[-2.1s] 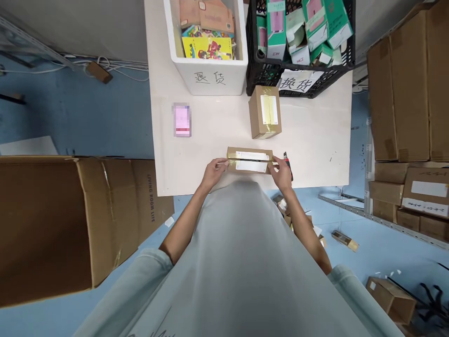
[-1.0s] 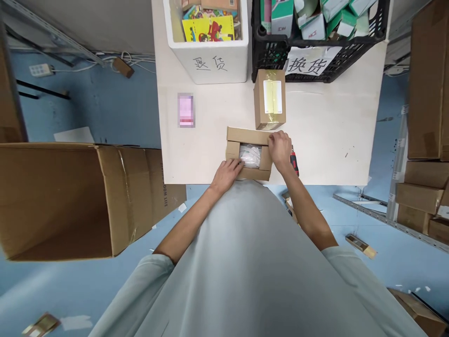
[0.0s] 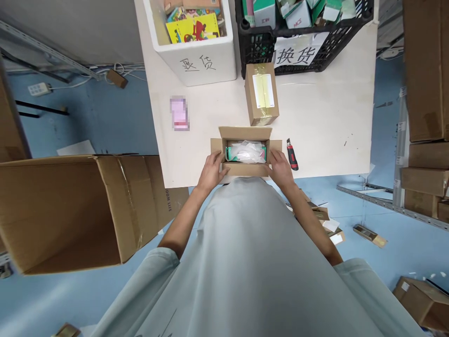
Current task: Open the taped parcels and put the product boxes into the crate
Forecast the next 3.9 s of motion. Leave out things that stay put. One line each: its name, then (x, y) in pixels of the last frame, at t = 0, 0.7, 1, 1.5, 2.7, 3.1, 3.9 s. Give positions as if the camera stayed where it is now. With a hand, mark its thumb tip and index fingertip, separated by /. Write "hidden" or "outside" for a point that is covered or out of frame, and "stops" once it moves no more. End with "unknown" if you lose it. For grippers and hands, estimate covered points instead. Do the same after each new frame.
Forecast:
brown cardboard parcel with white label: (246, 153) (246, 152) (247, 151) (247, 152) (237, 153) stops
green product box with pink picture: (246, 153) (246, 153) (243, 144) (255, 148) hidden hidden hidden
crumpled white packing paper: (247, 152) (262, 149) (256, 150) (247, 147) stops
left hand: (227, 167)/(226, 154) (255, 156)/(258, 149) (239, 155)/(247, 144) (237, 152)/(239, 147) (226, 139)/(236, 124) (193, 54)/(210, 44) (208, 108)/(220, 105)
right hand: (265, 164)/(264, 152) (261, 167)/(258, 153) (258, 165)/(259, 161) (257, 167)/(257, 161) (230, 149)/(236, 110) (225, 152)/(233, 113) (202, 155)/(213, 125)

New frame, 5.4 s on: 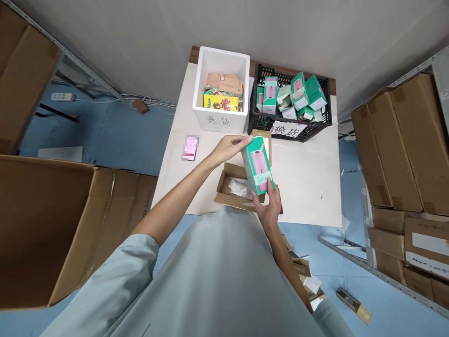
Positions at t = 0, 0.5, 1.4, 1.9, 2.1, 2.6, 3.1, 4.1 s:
green product box with pink picture: (258, 166) (260, 166) (256, 163) (255, 171) (254, 171) (259, 171) (280, 149) (292, 89)
left hand: (257, 137)/(252, 144) (263, 142)/(261, 140) (257, 143)/(254, 138) (258, 139)/(256, 138) (262, 136)/(261, 135) (273, 139)/(271, 135) (306, 151)/(302, 129) (212, 178)/(208, 178)
right hand: (254, 191)/(268, 175) (278, 186)/(265, 181) (255, 195)/(265, 181) (263, 195)/(264, 187) (270, 193)/(266, 191) (281, 187)/(272, 187) (307, 158)/(301, 156) (269, 194)/(269, 191)

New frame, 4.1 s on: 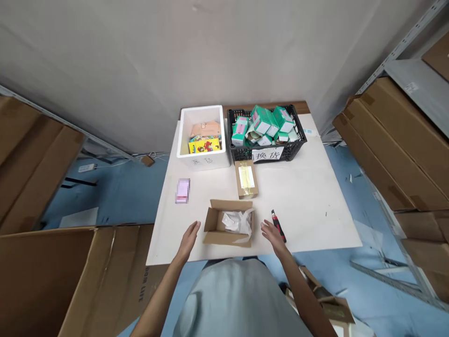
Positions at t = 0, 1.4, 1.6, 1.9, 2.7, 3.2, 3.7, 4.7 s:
brown cardboard parcel with white label: (229, 223) hidden outside outside hidden hidden hidden hidden
cardboard parcel with yellowish tape: (246, 179) (246, 179) (246, 179) (246, 179) (246, 184) (243, 192) (226, 218) (225, 218)
left hand: (200, 218)/(200, 218) outside outside (259, 238)/(261, 237) (234, 199)/(230, 192) (230, 222)/(229, 213) (211, 237)/(210, 225) (201, 247)/(205, 231)

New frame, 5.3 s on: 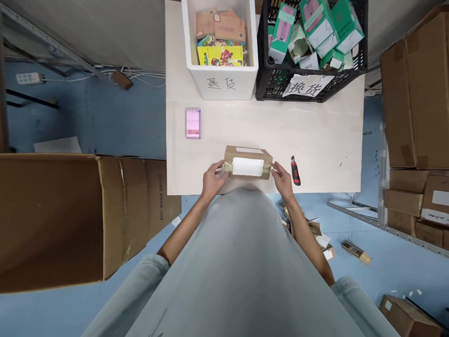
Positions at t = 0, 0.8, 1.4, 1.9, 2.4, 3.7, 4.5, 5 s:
cardboard parcel with yellowish tape: (248, 163) (256, 164) (263, 163) (246, 167) (240, 166) (272, 166) (285, 164) (284, 164)
red and black utility knife: (295, 170) (295, 170) (295, 170) (295, 170) (295, 170) (295, 170) (324, 162) (280, 168)
left hand: (226, 172)/(225, 160) (240, 180)/(234, 162) (259, 186)/(258, 166) (231, 182)/(222, 166) (218, 175)/(214, 170) (252, 171)/(251, 167) (266, 171)/(265, 168) (267, 170)/(268, 163)
right hand: (271, 168)/(273, 160) (274, 173)/(275, 167) (280, 172)/(279, 168) (262, 177)/(262, 165) (250, 178)/(246, 165) (296, 168)/(291, 169) (322, 157)/(319, 159) (282, 169)/(276, 164)

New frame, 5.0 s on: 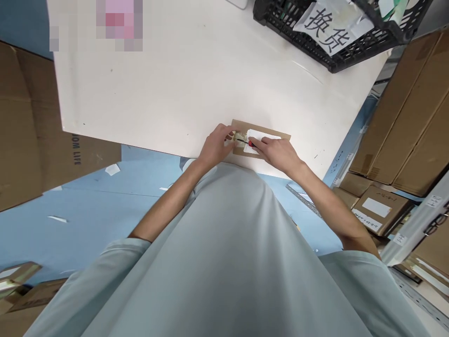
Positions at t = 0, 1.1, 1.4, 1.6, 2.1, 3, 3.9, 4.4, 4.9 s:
cardboard parcel with yellowish tape: (260, 141) (259, 140) (259, 142) (251, 143) (245, 143) (238, 144) (266, 144) stops
red and black utility knife: (254, 145) (274, 144) (274, 147) (266, 148) (290, 151) (282, 160) (299, 172) (271, 172) (268, 168)
left hand: (236, 142)/(240, 132) (237, 141)/(240, 131) (239, 144)/(240, 132) (246, 153)/(242, 128) (239, 155)/(240, 129) (256, 159)/(272, 132) (250, 151)/(252, 123) (250, 132)/(248, 127) (250, 131)/(248, 126)
right hand: (256, 147)/(250, 138) (281, 151)/(267, 141) (280, 153)/(270, 143) (266, 151)/(257, 143) (278, 153)/(267, 146) (271, 154)/(267, 147) (277, 160)/(269, 155) (252, 159)/(251, 146) (250, 157)/(247, 146)

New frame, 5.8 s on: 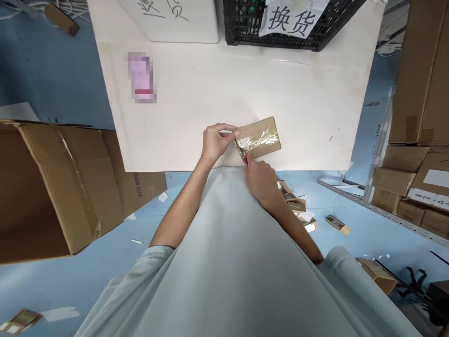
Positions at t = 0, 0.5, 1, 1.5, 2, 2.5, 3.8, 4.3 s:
red and black utility knife: (246, 159) (247, 164) (246, 159) (243, 160) (289, 150) (283, 145) (280, 151) (280, 159)
left hand: (240, 133)/(237, 130) (240, 132)/(237, 129) (239, 131)/(236, 128) (237, 131)/(237, 129) (251, 130)/(252, 123) (274, 139)/(276, 137) (271, 140)/(276, 137) (265, 141)/(269, 139)
right hand: (244, 161)/(245, 155) (249, 168)/(248, 165) (248, 161)/(246, 157) (250, 163)/(241, 154) (288, 146)/(287, 137) (283, 146)/(280, 137) (281, 153)/(283, 145) (280, 162)/(281, 154)

